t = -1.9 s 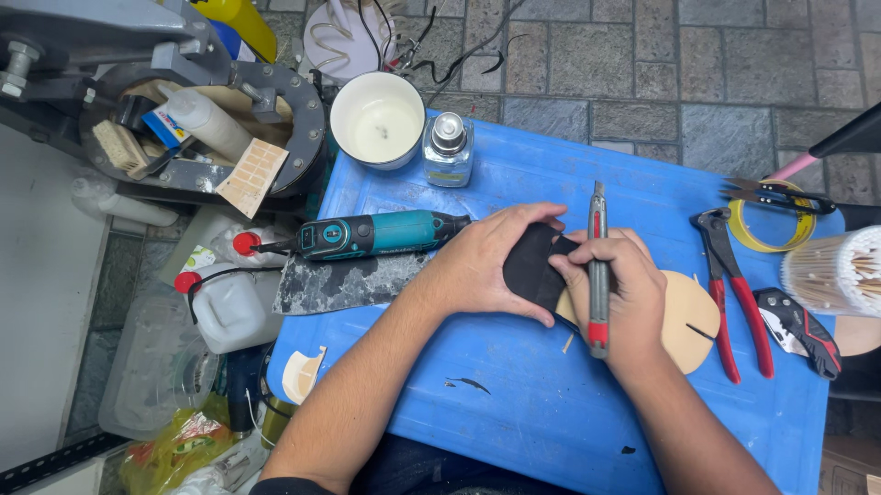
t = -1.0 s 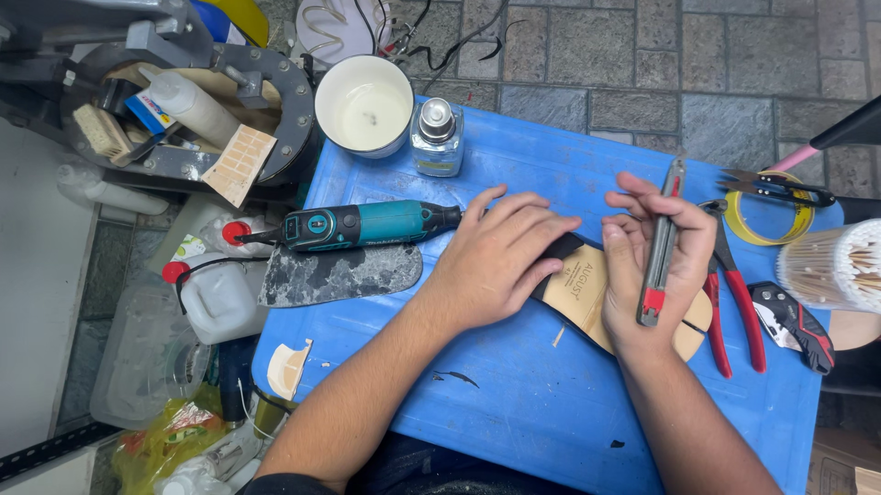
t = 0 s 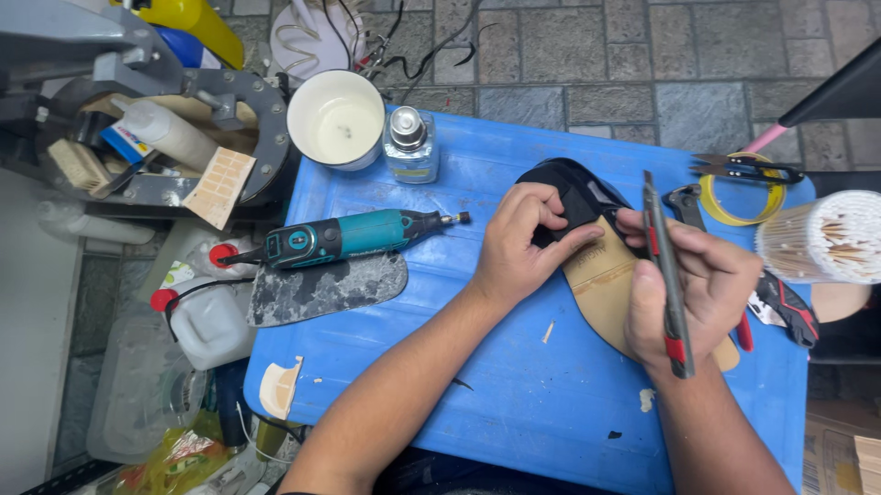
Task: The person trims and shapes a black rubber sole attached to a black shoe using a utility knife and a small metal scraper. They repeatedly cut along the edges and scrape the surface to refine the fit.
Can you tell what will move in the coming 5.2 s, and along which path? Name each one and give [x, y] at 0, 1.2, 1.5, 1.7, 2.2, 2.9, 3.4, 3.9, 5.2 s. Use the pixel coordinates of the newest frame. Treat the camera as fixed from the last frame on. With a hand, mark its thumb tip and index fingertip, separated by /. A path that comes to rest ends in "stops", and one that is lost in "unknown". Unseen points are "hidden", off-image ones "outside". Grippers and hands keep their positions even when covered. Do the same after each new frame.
black patent shoe with tan sole: [614, 272] [618, 243] [611, 239] [609, 238] [606, 235] [608, 235] [604, 235] [607, 259] [615, 268]
gray and red utility knife: [666, 275] [605, 284] [603, 278] [600, 275] [591, 278] [604, 290] [628, 290] [666, 279] [633, 364]
left hand: [597, 237]/[556, 225] [530, 242]/[528, 262] [529, 248]/[521, 277] [527, 249]/[519, 279] [526, 250]/[520, 277] [526, 254]/[517, 279] [526, 255]/[521, 281] [534, 247]/[526, 236] [542, 288]/[512, 287]
right hand: [645, 261]/[692, 235] [566, 271]/[567, 247] [560, 270]/[564, 246] [557, 268]/[560, 245] [554, 267]/[554, 249] [567, 280]/[565, 264] [580, 272]/[584, 260] [622, 245]/[633, 245] [597, 385]/[599, 332]

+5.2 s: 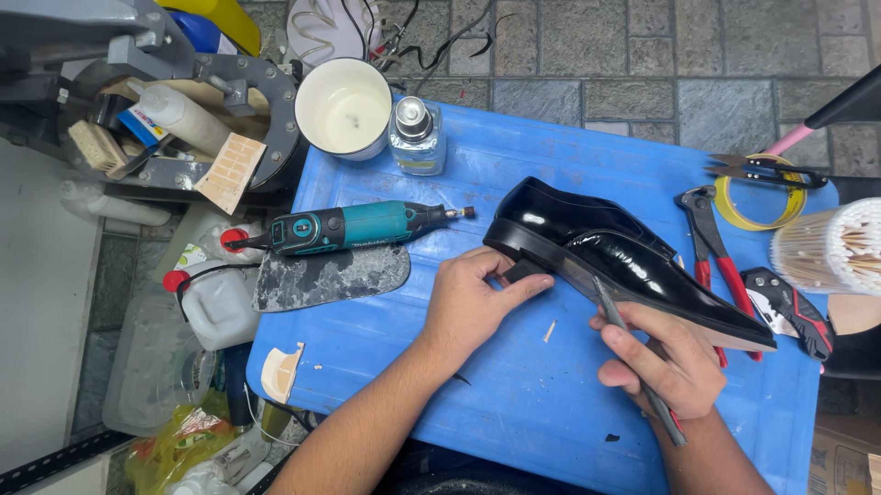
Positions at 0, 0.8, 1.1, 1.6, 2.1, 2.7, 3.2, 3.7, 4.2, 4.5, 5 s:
black patent shoe with tan sole: [622, 264] [629, 262] [621, 282] [597, 281] [591, 278] [579, 281] [580, 286] [594, 283] [594, 277] [593, 285] [607, 273]
gray and red utility knife: [639, 363] [668, 332] [704, 297] [646, 280] [647, 254] [601, 243] [607, 271] [651, 263] [649, 261] [653, 255] [662, 233]
left hand: [547, 284]/[517, 284] [545, 263]/[543, 245] [559, 239]/[549, 225] [550, 241]/[550, 207] [528, 292]/[554, 212] [539, 308]/[537, 189] [539, 297]/[561, 187] [572, 294]/[575, 190] [576, 230]/[551, 219] [550, 237]/[516, 237] [549, 228]/[524, 244]
right hand: [601, 383]/[604, 330] [642, 352]/[644, 290] [648, 279]/[678, 268] [592, 280]/[620, 257] [591, 261]/[623, 228] [559, 237]/[582, 222] [566, 258]/[584, 254] [623, 262]/[636, 234] [616, 251]/[651, 229] [651, 280]/[659, 236] [650, 235]/[686, 215]

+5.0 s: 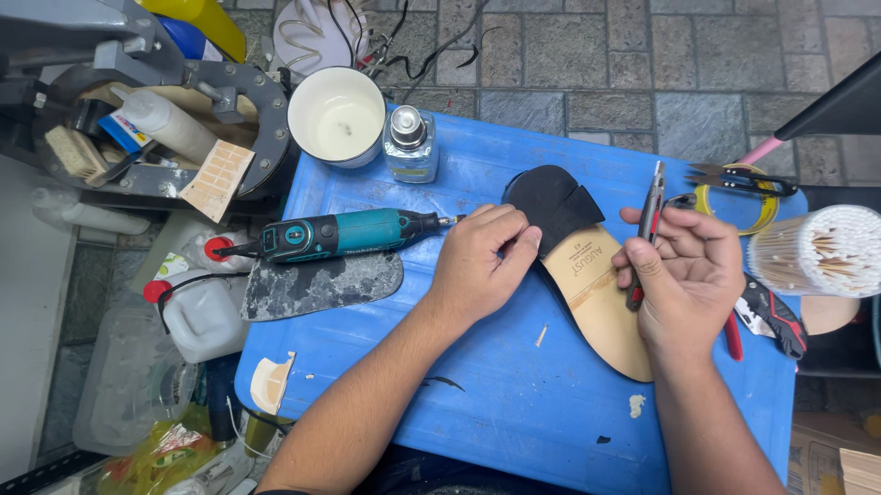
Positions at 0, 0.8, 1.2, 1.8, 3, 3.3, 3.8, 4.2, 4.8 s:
black patent shoe with tan sole: [595, 275] [573, 289] [601, 246] [601, 249] [600, 243] [606, 251] [606, 260] [600, 242] [605, 234]
gray and red utility knife: [647, 237] [599, 270] [570, 277] [543, 264] [579, 281] [631, 270] [644, 264] [605, 235] [595, 223]
left hand: [539, 232]/[515, 247] [520, 253]/[493, 269] [524, 268]/[510, 274] [529, 284]/[499, 283] [527, 270]/[503, 277] [540, 265]/[523, 234] [553, 235]/[550, 223] [571, 181]/[561, 180] [573, 176]/[571, 186]
right hand: [635, 239]/[669, 219] [591, 277]/[625, 257] [570, 292]/[568, 266] [570, 295]/[551, 269] [599, 318]/[582, 287] [632, 299]/[645, 260] [618, 262]/[639, 221] [611, 243]/[614, 224] [588, 228]/[596, 213]

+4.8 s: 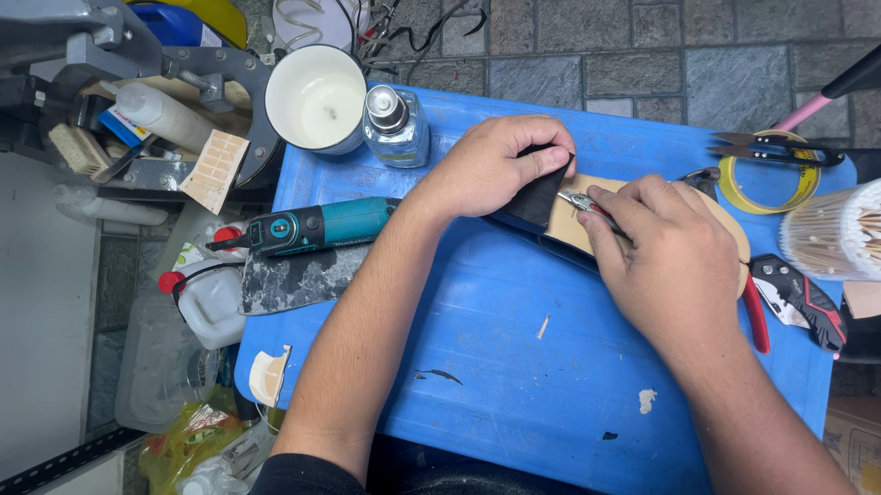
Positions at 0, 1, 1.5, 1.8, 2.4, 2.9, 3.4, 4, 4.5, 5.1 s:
gray and red utility knife: [592, 209] [569, 209] [566, 214] [565, 215] [562, 224] [575, 232] [565, 204] [562, 215] [560, 234] [569, 207]
left hand: [567, 155]/[567, 166] [582, 168]/[553, 168] [580, 168]/[550, 168] [580, 168]/[550, 168] [581, 169]/[551, 166] [581, 172]/[550, 167] [583, 177]/[552, 171] [577, 174]/[552, 169] [579, 173]/[552, 169] [581, 180]/[552, 174]
right hand: [583, 215]/[593, 198] [568, 220]/[570, 199] [567, 229]/[573, 205] [569, 231]/[574, 210] [570, 240]/[567, 217] [578, 247]/[576, 222] [562, 220]/[572, 201] [568, 231]/[566, 211] [578, 248]/[563, 226] [569, 225]/[578, 203]

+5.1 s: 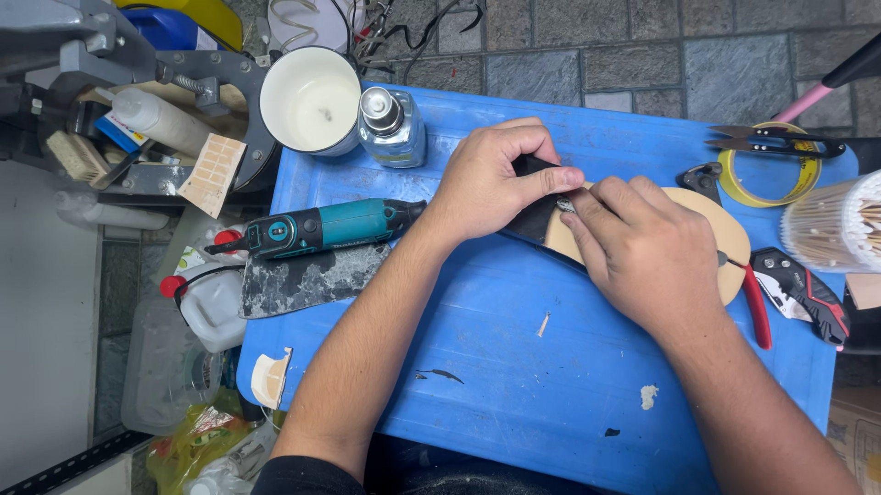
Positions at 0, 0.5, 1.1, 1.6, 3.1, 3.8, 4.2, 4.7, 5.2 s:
black patent shoe with tan sole: [617, 226] [613, 225] [614, 225] [614, 222] [612, 225] [613, 226] [614, 235] [617, 241] [623, 261]
gray and red utility knife: [569, 206] [565, 208] [559, 223] [559, 233] [560, 228] [560, 236] [560, 248] [602, 259] [714, 282]
left hand: [580, 179]/[551, 173] [580, 182]/[552, 176] [576, 177]/[552, 173] [574, 177]/[556, 172] [571, 182]/[551, 180] [573, 185]/[550, 179] [573, 205]/[545, 194] [580, 205]/[550, 192] [560, 271]/[533, 226]
right hand: [569, 224]/[578, 202] [563, 223]/[574, 203] [566, 236]/[562, 215] [579, 248]/[559, 221] [566, 242]/[565, 222] [568, 251]/[560, 224] [569, 260]/[568, 235] [612, 265]/[608, 240] [642, 263]/[710, 205]

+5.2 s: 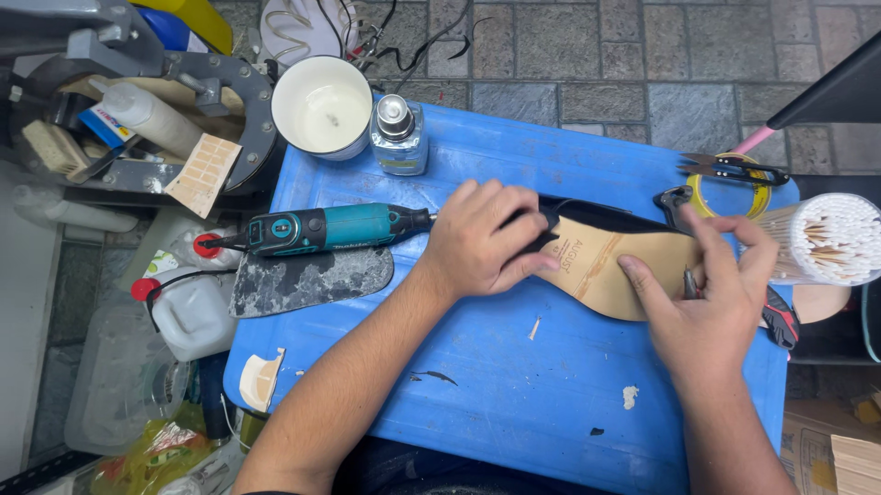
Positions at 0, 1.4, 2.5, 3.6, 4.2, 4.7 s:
black patent shoe with tan sole: [614, 261] [582, 249] [590, 250] [594, 242] stops
gray and red utility knife: [691, 283] [679, 308] [590, 297] [608, 323] [593, 309] [602, 317]
left hand: [559, 267]/[536, 225] [512, 296]/[498, 299] [520, 296]/[499, 309] [512, 296]/[485, 302] stops
right hand: [628, 266]/[688, 215] [607, 277]/[667, 270] [591, 332]/[584, 315] [565, 315]/[561, 287] [550, 310]/[545, 278] [558, 308]/[556, 287]

